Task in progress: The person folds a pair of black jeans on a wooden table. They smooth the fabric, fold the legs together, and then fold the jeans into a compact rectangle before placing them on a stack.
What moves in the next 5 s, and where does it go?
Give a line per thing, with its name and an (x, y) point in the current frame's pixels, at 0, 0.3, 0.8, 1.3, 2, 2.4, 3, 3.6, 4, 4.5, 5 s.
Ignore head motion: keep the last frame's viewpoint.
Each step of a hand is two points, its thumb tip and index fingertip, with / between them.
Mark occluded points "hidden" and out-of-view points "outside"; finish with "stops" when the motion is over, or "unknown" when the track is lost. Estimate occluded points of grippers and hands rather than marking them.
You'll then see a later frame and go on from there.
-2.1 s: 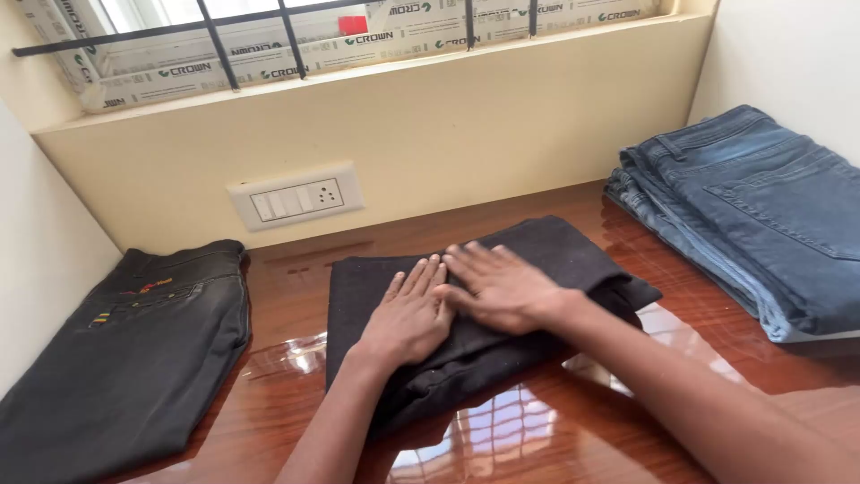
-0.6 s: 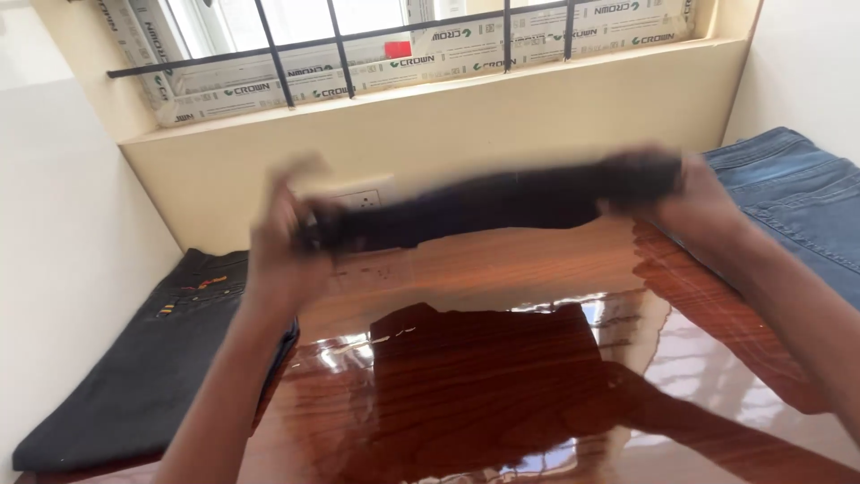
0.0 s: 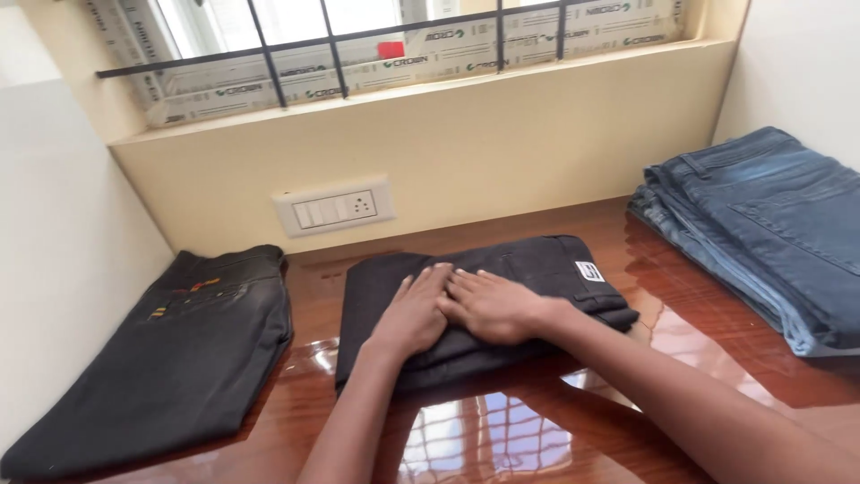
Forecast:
black trousers with white label: (477, 312) (477, 312) (466, 315) (470, 321) (500, 333) (510, 334) (543, 321) outside outside stops
left hand: (449, 300)/(451, 257) (443, 295)/(432, 267) (398, 289)/(377, 263) (418, 247)/(417, 290) (448, 283)/(401, 270) (460, 284)/(404, 274) (473, 248)/(457, 237) (826, 174)/(722, 109) outside outside (624, 302)/(619, 275)
right hand: (437, 299)/(445, 283) (494, 277)/(497, 247) (604, 350)/(523, 296) (595, 230)/(600, 208) (523, 280)/(559, 274) (527, 251)/(529, 279) (553, 239)/(559, 217) outside (741, 164)/(735, 138) (758, 161)/(777, 121) (559, 231)/(542, 215)

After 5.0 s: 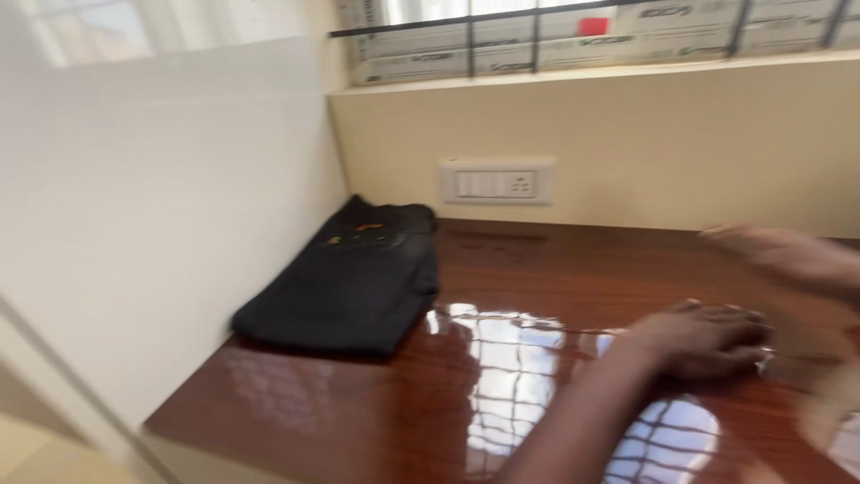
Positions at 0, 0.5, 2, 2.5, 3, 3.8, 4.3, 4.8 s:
faded black jeans with colorful embroidery: (349, 282) (336, 275) (584, 320) (645, 320) (673, 331) (676, 335) (682, 335) (622, 307)
left hand: (767, 360)/(767, 329) (513, 459)/(535, 411) (410, 267)/(395, 256) (384, 270)/(349, 234) (515, 366)/(512, 301) (503, 374)/(540, 328) (477, 372)/(515, 325) (238, 169)/(154, 132)
right hand: (698, 262)/(680, 240) (305, 371)/(308, 327) (448, 267)/(459, 271) (824, 204)/(805, 187) outside (847, 424)/(793, 382) (852, 386)/(811, 352) outside

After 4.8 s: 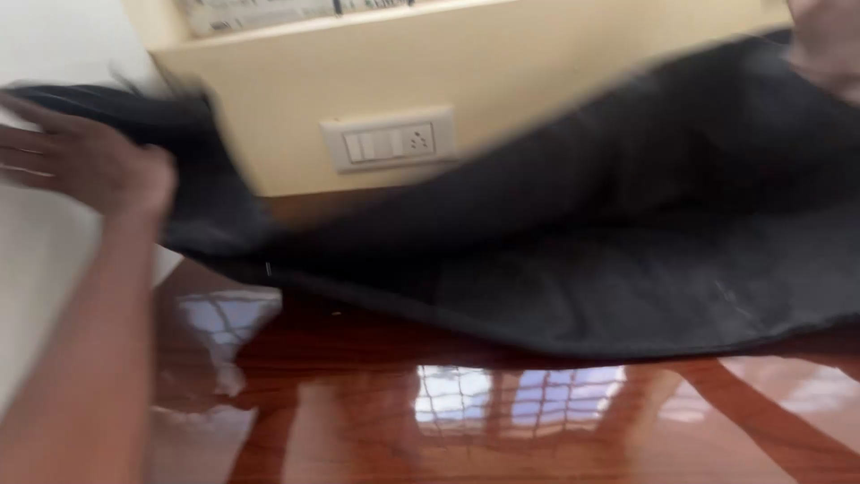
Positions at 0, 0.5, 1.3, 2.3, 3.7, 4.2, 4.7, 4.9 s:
faded black jeans with colorful embroidery: (564, 242) (565, 268) (545, 281) (537, 287) (559, 258) (541, 252) stops
left hand: (138, 145)/(15, 108) (360, 358)/(367, 316) (247, 350)/(253, 305) (286, 237)/(286, 180) (273, 183)/(269, 154) (440, 225)/(435, 195) (461, 238)/(439, 207) (451, 240)/(431, 211)
right hand: (798, 179)/(771, 169) (716, 301)/(677, 269) unknown

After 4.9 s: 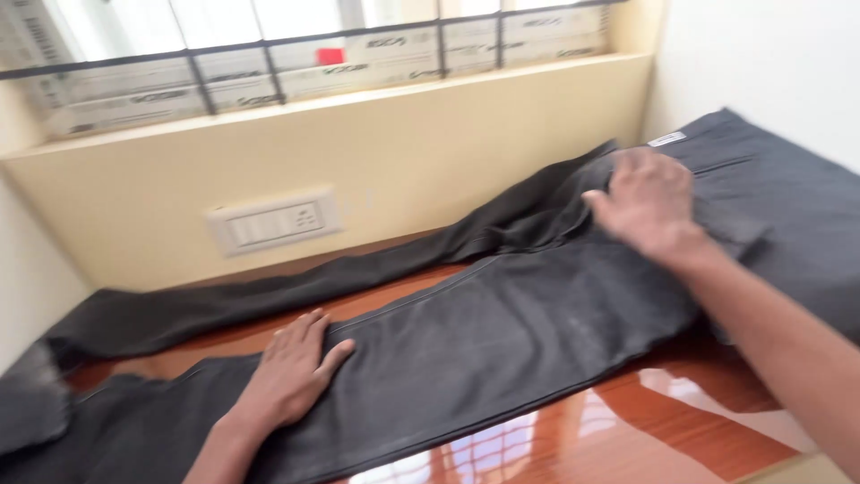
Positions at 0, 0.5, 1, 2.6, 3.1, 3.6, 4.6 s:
faded black jeans with colorful embroidery: (457, 343) (485, 312) (465, 318) (437, 330) (442, 337) stops
left hand: (346, 345)/(320, 312) (347, 342)/(327, 321) (342, 345)/(322, 321) (91, 408)/(74, 386) (173, 366)/(137, 335) (306, 380)/(280, 339) (376, 363)/(361, 321)
right hand: (576, 199)/(611, 169) (586, 183)/(641, 152) (593, 165)/(587, 149) unknown

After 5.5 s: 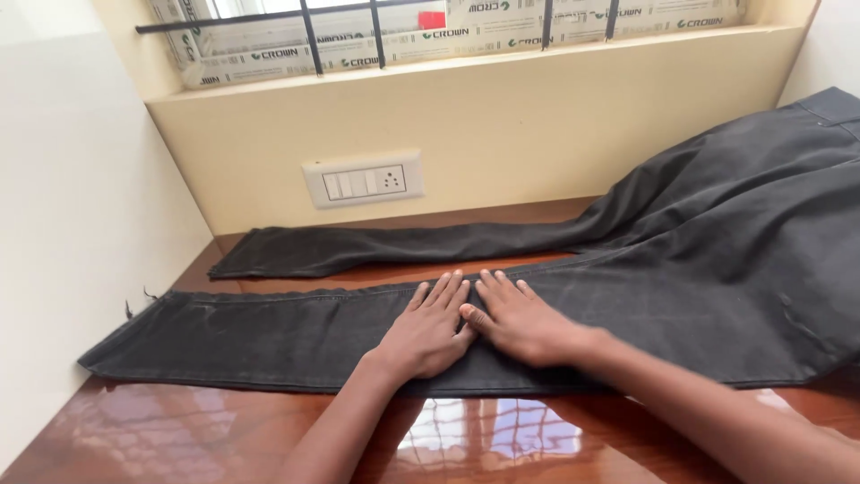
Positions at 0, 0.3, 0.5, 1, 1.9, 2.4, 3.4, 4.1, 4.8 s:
faded black jeans with colorful embroidery: (551, 296) (551, 296) (520, 282) (505, 252) (521, 268) (488, 276) (454, 284) stops
left hand: (476, 317)/(459, 271) (386, 260)/(386, 236) (319, 211)/(324, 199) (341, 242)/(339, 212) (239, 244)/(233, 220) (243, 229)/(217, 217) (382, 237)/(358, 212) (359, 227)/(345, 209) (425, 245)/(413, 222)
right hand: (477, 307)/(491, 284) (530, 258)/(521, 238) (583, 210)/(574, 178) (588, 194)/(584, 175) (571, 172)/(576, 156) (553, 258)/(529, 242) (437, 245)/(447, 215) (420, 247)/(438, 219) (556, 223)/(574, 202)

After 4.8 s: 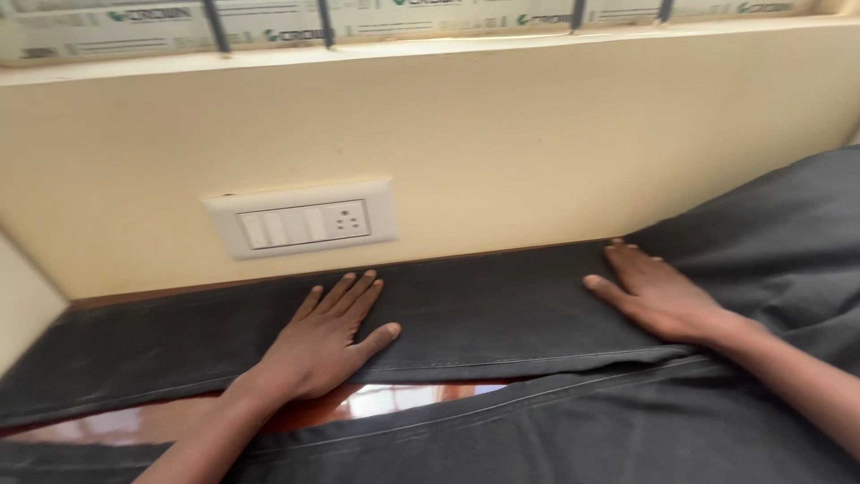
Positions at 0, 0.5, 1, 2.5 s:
left hand: (393, 331)/(373, 282) (366, 328)/(336, 277) (162, 317)/(120, 284) (504, 439)/(493, 357)
right hand: (589, 283)/(608, 246) (572, 301)/(579, 257) (565, 284)/(574, 260) (518, 469)/(513, 371)

